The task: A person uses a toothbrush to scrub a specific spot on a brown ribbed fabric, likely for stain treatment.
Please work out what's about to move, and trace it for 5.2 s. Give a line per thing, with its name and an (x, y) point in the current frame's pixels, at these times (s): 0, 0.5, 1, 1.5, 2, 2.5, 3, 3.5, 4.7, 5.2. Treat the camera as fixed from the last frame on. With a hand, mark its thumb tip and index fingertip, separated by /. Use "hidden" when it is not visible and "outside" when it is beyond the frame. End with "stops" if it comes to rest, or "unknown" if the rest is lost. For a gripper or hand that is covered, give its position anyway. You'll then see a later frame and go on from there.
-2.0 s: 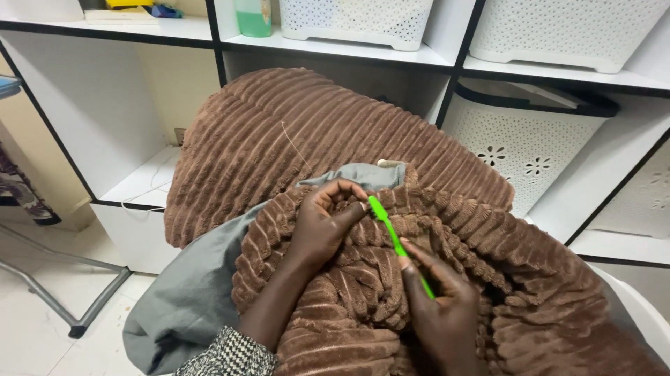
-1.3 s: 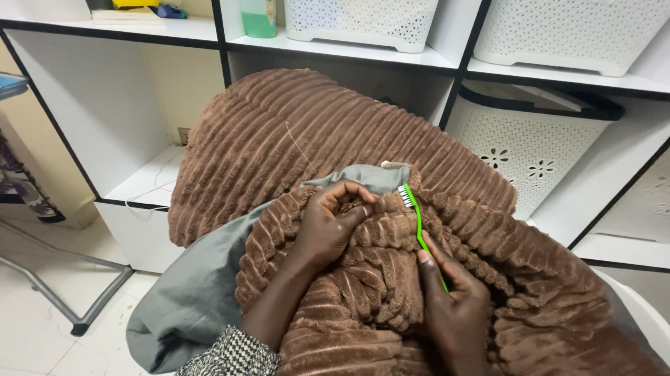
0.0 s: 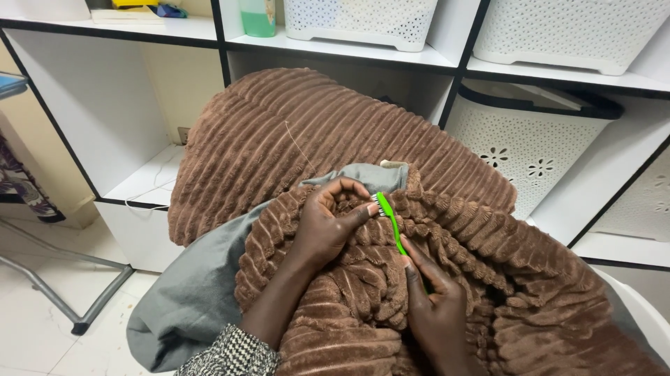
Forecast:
green toothbrush: (398, 238) (400, 238) (401, 236) (402, 236) (413, 237) (406, 240) (406, 237) (403, 241) (427, 237) (405, 241)
left hand: (374, 209)/(367, 201) (371, 203)/(367, 196) (366, 207)/(369, 195) (369, 209)/(368, 196) (371, 205)/(378, 196) (379, 206)/(380, 198) (370, 198)/(380, 197) (367, 205)/(372, 191) (360, 202)/(361, 188) (366, 209)/(373, 188)
right hand: (405, 266)/(404, 238) (405, 262)/(405, 235) (407, 260)/(406, 235) (407, 259)/(408, 235) (426, 259)/(403, 248) (420, 262)/(396, 252) (413, 266)/(410, 244) (413, 267)/(413, 240) (428, 265)/(431, 231) (420, 267)/(420, 235)

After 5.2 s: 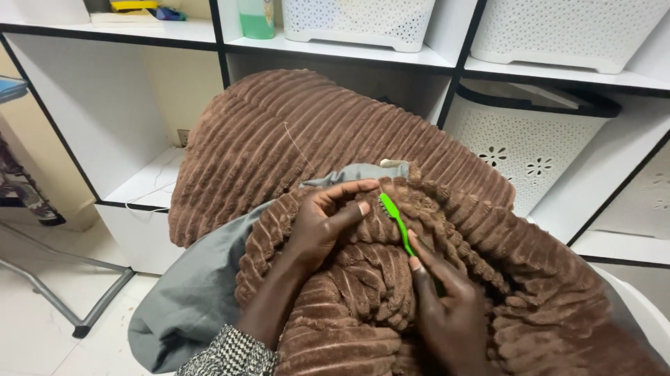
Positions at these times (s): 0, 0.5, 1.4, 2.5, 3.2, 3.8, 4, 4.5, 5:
green toothbrush: (405, 240) (429, 234) (434, 230) (435, 236) (400, 249) (438, 240) (405, 246) (449, 238) (426, 237)
left hand: (367, 209)/(373, 187) (367, 222)/(376, 186) (369, 228)/(381, 189) (375, 214)/(376, 195) (375, 226)/(379, 212) (377, 214)/(369, 210) (380, 211)/(384, 195) (372, 215)/(380, 194) (382, 209)/(383, 200)
right hand: (420, 265)/(421, 234) (433, 261)/(433, 232) (437, 254)/(438, 230) (439, 261)/(439, 238) (408, 275)/(409, 246) (436, 267)/(438, 238) (414, 273)/(413, 243) (444, 261)/(445, 235) (430, 268)/(431, 240)

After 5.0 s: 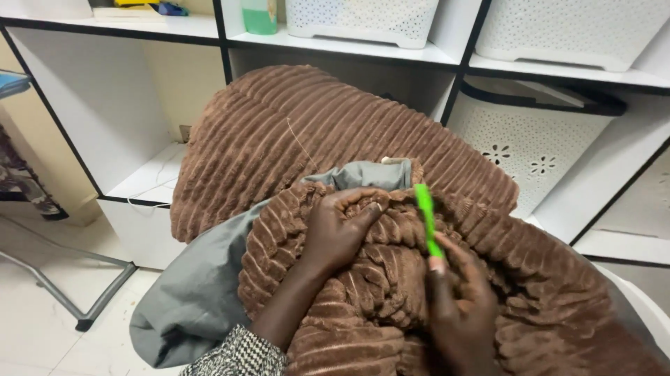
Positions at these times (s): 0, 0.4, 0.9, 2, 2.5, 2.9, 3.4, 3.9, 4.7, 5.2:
green toothbrush: (430, 234) (422, 235) (419, 235) (439, 232) (439, 234) (435, 236) (454, 234) (428, 236) (402, 243) (433, 233)
left hand: (387, 206)/(387, 196) (387, 207)/(389, 200) (383, 208)/(387, 197) (378, 194)/(383, 192) (377, 198)/(387, 200) (375, 196)/(383, 194) (375, 201)/(382, 195) (371, 201)/(383, 193) (369, 202)/(382, 192) (371, 200)/(376, 186)
right hand: (434, 265)/(436, 237) (429, 266)/(429, 236) (425, 262)/(423, 235) (444, 258)/(440, 232) (443, 258)/(445, 231) (440, 259)/(441, 231) (457, 253)/(460, 229) (433, 257)/(438, 231) (417, 269)/(416, 237) (436, 257)/(437, 229)

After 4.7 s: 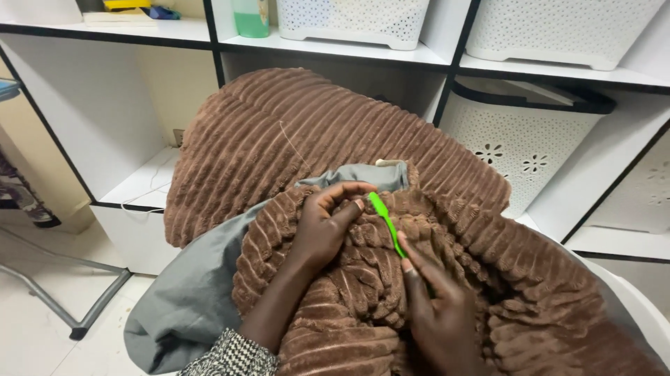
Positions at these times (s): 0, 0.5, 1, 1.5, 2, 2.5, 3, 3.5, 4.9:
green toothbrush: (396, 242) (426, 233) (429, 234) (404, 239) (413, 238) (435, 233) (439, 233) (441, 230) (442, 291)
left hand: (363, 203)/(375, 192) (365, 200)/(370, 187) (365, 207)/(365, 194) (364, 204)/(374, 190) (368, 216)/(367, 178) (365, 218)/(361, 177) (378, 208)/(382, 175) (409, 172)/(393, 201) (373, 172)/(382, 176)
right hand: (411, 269)/(410, 236) (430, 256)/(431, 229) (431, 258)/(433, 230) (415, 263)/(414, 232) (423, 261)/(421, 235) (439, 255)/(442, 228) (442, 254)/(444, 227) (441, 256)/(446, 230) (455, 310)/(453, 291)

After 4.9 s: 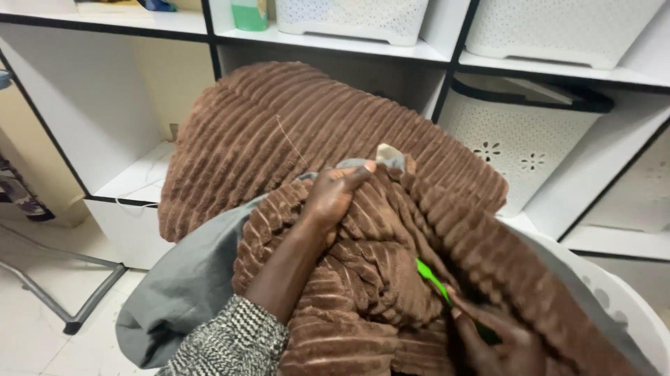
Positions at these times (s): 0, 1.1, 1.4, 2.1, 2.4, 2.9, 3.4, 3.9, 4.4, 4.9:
green toothbrush: (441, 288) (415, 157) (418, 163) (403, 150) (424, 150) (389, 170) (442, 174) (470, 143) (507, 175) (399, 148)
brown ribbed fabric cover with grey backing: (381, 277) (379, 266) (384, 268) (381, 260) (384, 262) (365, 266) (376, 269) (378, 262) (381, 254) (356, 239)
left hand: (373, 168)/(382, 172) (384, 175)/(380, 191) (395, 233)/(397, 170) (382, 157)/(376, 159) (357, 238)/(352, 188) (329, 240)/(351, 188) (359, 237)/(356, 181) (341, 239)/(339, 209) (355, 257)/(351, 221) (330, 198)/(326, 185)
right hand: (454, 307)/(452, 288) (411, 199)/(414, 160) (415, 198)/(414, 168) (411, 194)/(415, 179) (412, 178)/(428, 166) (388, 189)/(387, 183) (415, 205)/(420, 203) (438, 215)/(463, 165) (463, 218)/(464, 188) (386, 169)/(377, 166)

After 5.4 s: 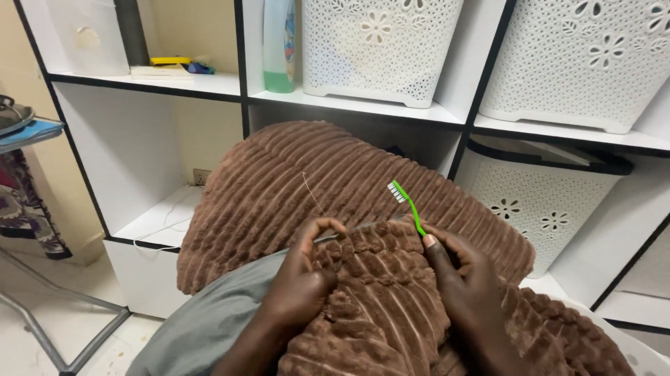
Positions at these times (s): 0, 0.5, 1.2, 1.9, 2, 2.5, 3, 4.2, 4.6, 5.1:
green toothbrush: (417, 221) (435, 248) (434, 257) (436, 271) (433, 271) (447, 279) (467, 286) (446, 279) (458, 284) (433, 289)
brown ribbed fabric cover with grey backing: (383, 311) (400, 307) (389, 311) (399, 338) (402, 338) (410, 343) (412, 341) (401, 340) stops
left hand: (336, 282)/(345, 239) (398, 285)/(371, 222) (363, 280)/(375, 248) (395, 283)/(385, 237) (391, 282)/(397, 255) (417, 307)/(397, 240) (408, 301)/(411, 269) (396, 284)/(358, 247) (409, 297)/(384, 267) (373, 286)/(386, 266)
right hand: (426, 239)/(417, 226) (445, 273)/(438, 233) (416, 289)/(432, 250) (435, 293)/(441, 255) (441, 294)/(439, 256) (459, 309)/(458, 264) (482, 314)/(482, 287) (462, 309)/(455, 285) (472, 311)/(469, 290) (448, 312)/(441, 291)

